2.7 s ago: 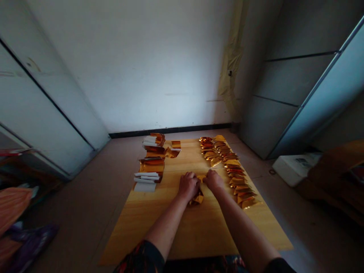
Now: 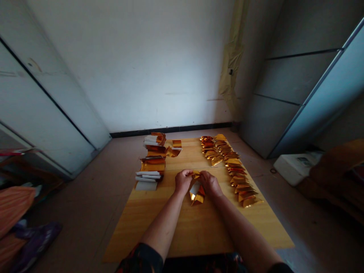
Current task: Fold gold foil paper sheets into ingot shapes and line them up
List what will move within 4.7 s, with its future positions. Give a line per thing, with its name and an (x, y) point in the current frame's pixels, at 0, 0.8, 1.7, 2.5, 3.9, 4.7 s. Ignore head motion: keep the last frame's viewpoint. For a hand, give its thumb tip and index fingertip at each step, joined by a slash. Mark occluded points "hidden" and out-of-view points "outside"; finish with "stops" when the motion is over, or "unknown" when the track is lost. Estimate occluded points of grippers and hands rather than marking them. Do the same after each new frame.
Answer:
gold foil paper ingot: (196, 174) (196, 176) (197, 172) (202, 172) (221, 167) (217, 164)
left hand: (191, 178)/(194, 172) (190, 177)/(196, 174) (193, 175)/(193, 168) (194, 174)/(197, 173) (212, 169)/(214, 169) (207, 166)/(210, 166)
right hand: (201, 177)/(198, 177) (203, 176)/(201, 177) (208, 173)/(205, 175) (211, 173)/(208, 174) (213, 193)/(209, 194) (213, 193)/(209, 195)

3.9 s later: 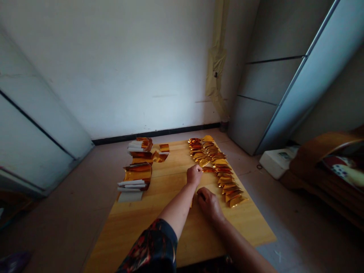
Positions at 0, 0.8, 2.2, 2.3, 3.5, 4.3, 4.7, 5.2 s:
gold foil paper ingot: (192, 202) (192, 202) (192, 202) (192, 202) (187, 192) (188, 194) (188, 194) (185, 196)
left hand: (200, 171)/(203, 171) (196, 168)/(199, 168) (189, 167)/(192, 164) (187, 172)/(189, 171) (182, 199)/(183, 185) (181, 199)/(186, 200) (181, 200)/(186, 199) (177, 198)/(182, 198)
right hand: (201, 196)/(197, 197) (201, 196)/(197, 198) (200, 197)/(197, 199) (201, 196)/(197, 198) (194, 190)/(193, 187) (197, 187)/(194, 183) (198, 181)/(192, 183) (192, 187)/(187, 189)

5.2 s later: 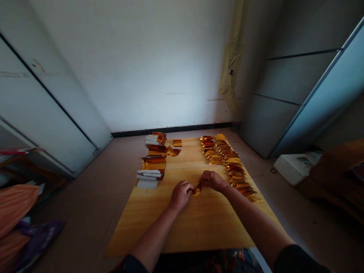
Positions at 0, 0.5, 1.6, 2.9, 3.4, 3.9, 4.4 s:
gold foil paper ingot: (197, 190) (195, 189) (194, 192) (195, 182) (195, 180) (197, 178) (202, 175)
left hand: (189, 191)/(194, 191) (188, 189)/(192, 190) (190, 194)/(190, 191) (189, 181)/(190, 184) (188, 180)/(189, 180) (190, 178)/(190, 175) (194, 177)/(194, 176)
right hand: (203, 183)/(198, 184) (200, 182)/(199, 183) (199, 188)/(199, 189) (201, 181)/(199, 179) (203, 179)/(201, 179) (204, 177)/(202, 176) (210, 176)/(208, 175)

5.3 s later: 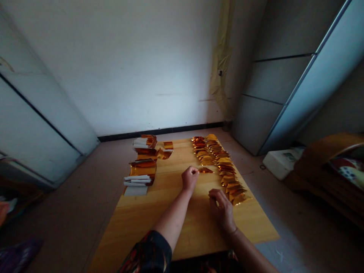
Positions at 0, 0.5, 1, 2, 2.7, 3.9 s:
left hand: (197, 173)/(198, 173) (199, 172)/(200, 172) (200, 170)/(200, 172) (200, 169)/(200, 170) (149, 173)/(146, 176) (144, 174)/(147, 175)
right hand: (214, 197)/(209, 198) (210, 200)/(206, 201) (209, 202)/(204, 202) (208, 203)/(203, 204) (209, 201)/(205, 202) (208, 201)/(205, 201)

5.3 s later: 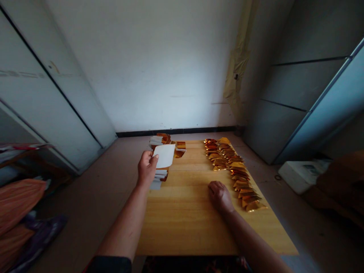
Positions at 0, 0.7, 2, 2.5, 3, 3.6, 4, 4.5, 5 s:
gold foil sheet with white back: (164, 156) (192, 183) (193, 193) (195, 194) (196, 190) (195, 184) stops
left hand: (158, 155)/(156, 155) (190, 193)/(188, 188) (190, 203)/(193, 192) (198, 216)/(196, 198) (192, 202)/(195, 201) (190, 182)/(186, 173) (191, 184)/(188, 175) (190, 184)/(189, 185) (188, 191)/(188, 182)
right hand: (212, 188)/(208, 190) (205, 172)/(208, 165) (197, 200)/(195, 191) (201, 205)/(198, 199) (203, 211)/(200, 196) (200, 178)/(201, 181) (202, 180)/(202, 181) (201, 180)/(202, 182) (204, 180)/(203, 179)

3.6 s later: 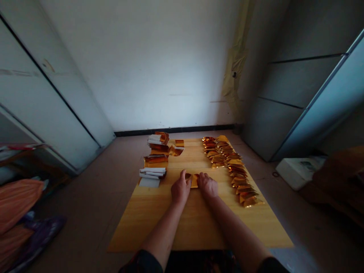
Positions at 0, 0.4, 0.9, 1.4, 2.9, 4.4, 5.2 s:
left hand: (189, 180)/(185, 171) (190, 182)/(187, 173) (189, 182)/(188, 183) (187, 189)/(187, 180) (187, 191)/(186, 180) (181, 191)/(182, 176) (186, 195)/(188, 197)
right hand: (198, 176)/(200, 179) (200, 177)/(201, 178) (200, 178)/(201, 180) (203, 178)/(202, 177) (196, 188)/(200, 183) (198, 186)/(195, 185) (199, 185)/(197, 187)

